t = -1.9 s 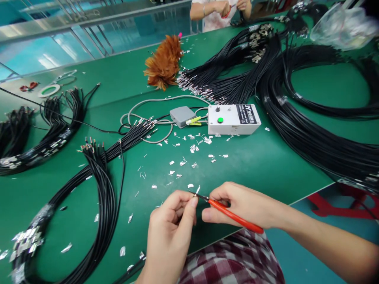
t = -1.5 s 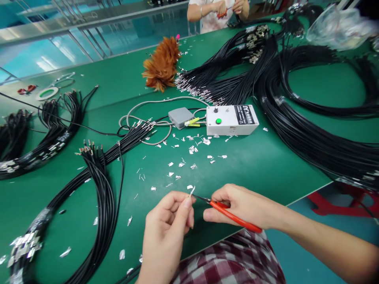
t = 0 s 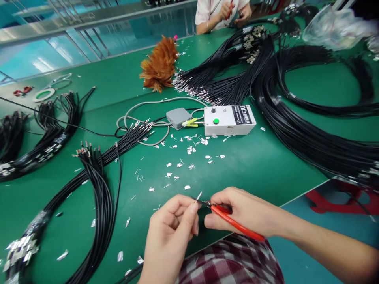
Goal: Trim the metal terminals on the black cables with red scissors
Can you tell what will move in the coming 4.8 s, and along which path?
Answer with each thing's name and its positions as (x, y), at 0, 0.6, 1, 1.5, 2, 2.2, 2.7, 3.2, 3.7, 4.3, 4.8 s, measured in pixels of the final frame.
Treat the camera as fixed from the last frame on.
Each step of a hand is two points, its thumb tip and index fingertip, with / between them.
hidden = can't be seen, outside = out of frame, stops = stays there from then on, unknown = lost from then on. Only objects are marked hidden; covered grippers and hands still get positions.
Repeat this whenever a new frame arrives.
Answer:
red-handled scissors: (230, 219) (234, 215) (233, 204) (232, 206) (225, 204) (226, 204) (232, 214) (225, 230) (231, 203) (233, 202) (230, 200)
black cable with metal tip: (194, 203) (187, 202) (206, 212) (215, 230) (209, 221) (209, 225) (210, 224) (206, 228) (212, 230) (198, 213) (197, 211)
left hand: (199, 202)/(200, 214) (192, 202)/(194, 208) (208, 209)/(210, 229) (212, 228)/(216, 243) (199, 225)/(212, 220) (198, 227)/(212, 222) (199, 228)/(211, 230) (208, 229)/(217, 236) (204, 231)/(214, 238) (195, 219)/(201, 221) (196, 216)/(201, 216)
right hand: (208, 227)/(230, 221) (213, 220)/(235, 217) (218, 210)/(219, 206) (225, 233)/(224, 220) (217, 229)/(217, 212) (217, 229)/(217, 210) (219, 225)/(226, 220) (226, 224)/(225, 228) (222, 235)/(220, 213) (208, 217)/(218, 203) (203, 209)/(218, 198)

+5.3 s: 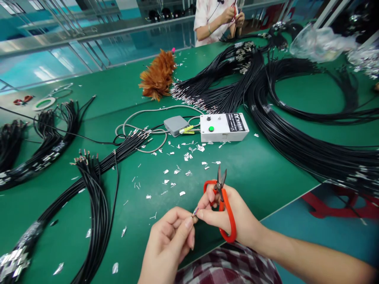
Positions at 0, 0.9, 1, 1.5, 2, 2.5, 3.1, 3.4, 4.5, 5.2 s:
red-handled scissors: (223, 204) (220, 204) (220, 202) (211, 218) (206, 262) (217, 209) (214, 186) (224, 197) (218, 205) (213, 203)
black cable with metal tip: (194, 216) (192, 212) (193, 212) (191, 226) (198, 232) (204, 239) (184, 208) (181, 212) (184, 210) (180, 213)
left hand: (196, 214)/(195, 227) (196, 212)/(197, 222) (195, 211)/(198, 222) (203, 219)/(199, 235) (205, 242)/(195, 250) (196, 244)/(206, 247) (189, 207)/(189, 211) (186, 210)/(189, 214) (189, 210)/(192, 209) (188, 209)/(191, 210)
right hand: (198, 216)/(211, 201) (195, 213)/(209, 202) (194, 213)/(208, 200) (208, 216)/(207, 215) (213, 237)/(205, 241) (212, 242)/(209, 218) (217, 184)/(216, 186) (206, 193)/(214, 192) (192, 205)/(207, 200) (188, 202)/(204, 201)

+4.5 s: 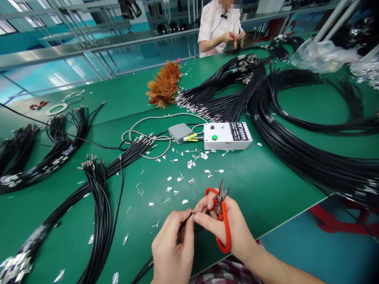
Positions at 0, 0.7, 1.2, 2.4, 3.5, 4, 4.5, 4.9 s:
red-handled scissors: (221, 216) (217, 214) (218, 218) (206, 220) (207, 223) (209, 225) (209, 223) (224, 206)
black cable with metal tip: (187, 219) (183, 223) (186, 216) (179, 228) (180, 233) (181, 234) (180, 230) (186, 230)
left hand: (193, 220)/(195, 219) (192, 219)/(194, 220) (191, 216)/(189, 210) (180, 207)/(182, 219) (185, 212)/(184, 223) (185, 213)/(185, 223) (184, 211)/(184, 221) (188, 211)/(191, 219)
right hand: (196, 215)/(210, 211) (192, 211)/(208, 211) (193, 209)/(208, 214) (191, 230)/(210, 219) (193, 228)/(214, 223) (193, 231)/(214, 226) (194, 228)/(213, 226) (213, 190)/(210, 213)

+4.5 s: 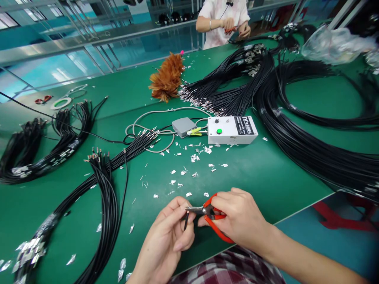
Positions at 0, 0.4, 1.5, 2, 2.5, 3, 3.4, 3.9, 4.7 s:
red-handled scissors: (213, 215) (229, 198) (250, 181) (248, 203) (229, 213) (229, 208) (226, 210) (232, 206) (233, 208)
black cable with metal tip: (186, 220) (190, 220) hidden (140, 207) stops
black cable with metal tip: (151, 258) (151, 258) (151, 258) (208, 220) (197, 216) (199, 213) (201, 211) (202, 211) (196, 208)
left hand: (188, 203)/(188, 212) (193, 203)/(196, 211) unknown
right hand: (198, 219)/(217, 217) (218, 183)/(214, 205) (226, 178)/(238, 179) (224, 202)/(233, 201) (212, 217)/(216, 210) (210, 208)/(217, 204) (208, 209)/(215, 205) (208, 205)/(220, 204) (210, 207)/(220, 205)

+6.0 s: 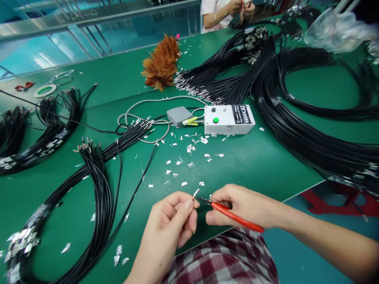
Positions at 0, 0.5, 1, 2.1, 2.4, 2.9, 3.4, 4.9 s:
red-handled scissors: (230, 213) (225, 215) (230, 216) (240, 198) (229, 201) (214, 235) (229, 179) (208, 197)
black cable with metal tip: (192, 200) (195, 202) (196, 203) (196, 204) (204, 211) (201, 233) (184, 204) (184, 194)
left hand: (195, 196)/(198, 208) (197, 202)/(200, 217) (200, 200)/(198, 213) (200, 202)/(201, 214) (208, 208)/(208, 226) (218, 237)/(213, 248) (187, 206)/(188, 211) (184, 193)/(188, 187)
right hand: (211, 222)/(232, 214) (204, 224)/(228, 215) (209, 226)/(230, 218) (217, 208)/(233, 204) (217, 208)/(215, 206) (218, 232)/(222, 231) (208, 197)/(216, 190) (192, 191)/(199, 193)

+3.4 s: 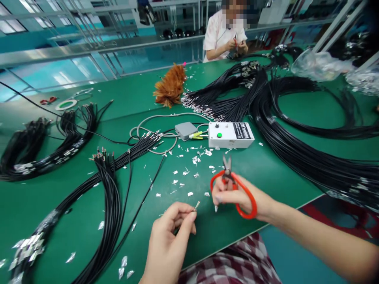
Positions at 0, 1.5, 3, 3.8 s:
red-handled scissors: (233, 188) (215, 205) (212, 209) (216, 212)
black cable with metal tip: (193, 211) (192, 202) (189, 219) (190, 217)
left hand: (196, 212)/(197, 217) (193, 200)/(195, 196) (192, 204)/(199, 195) (192, 205)/(197, 194)
right hand: (215, 204)/(222, 198) (200, 199)/(206, 201) (201, 209)/(216, 209) (203, 207)/(220, 214)

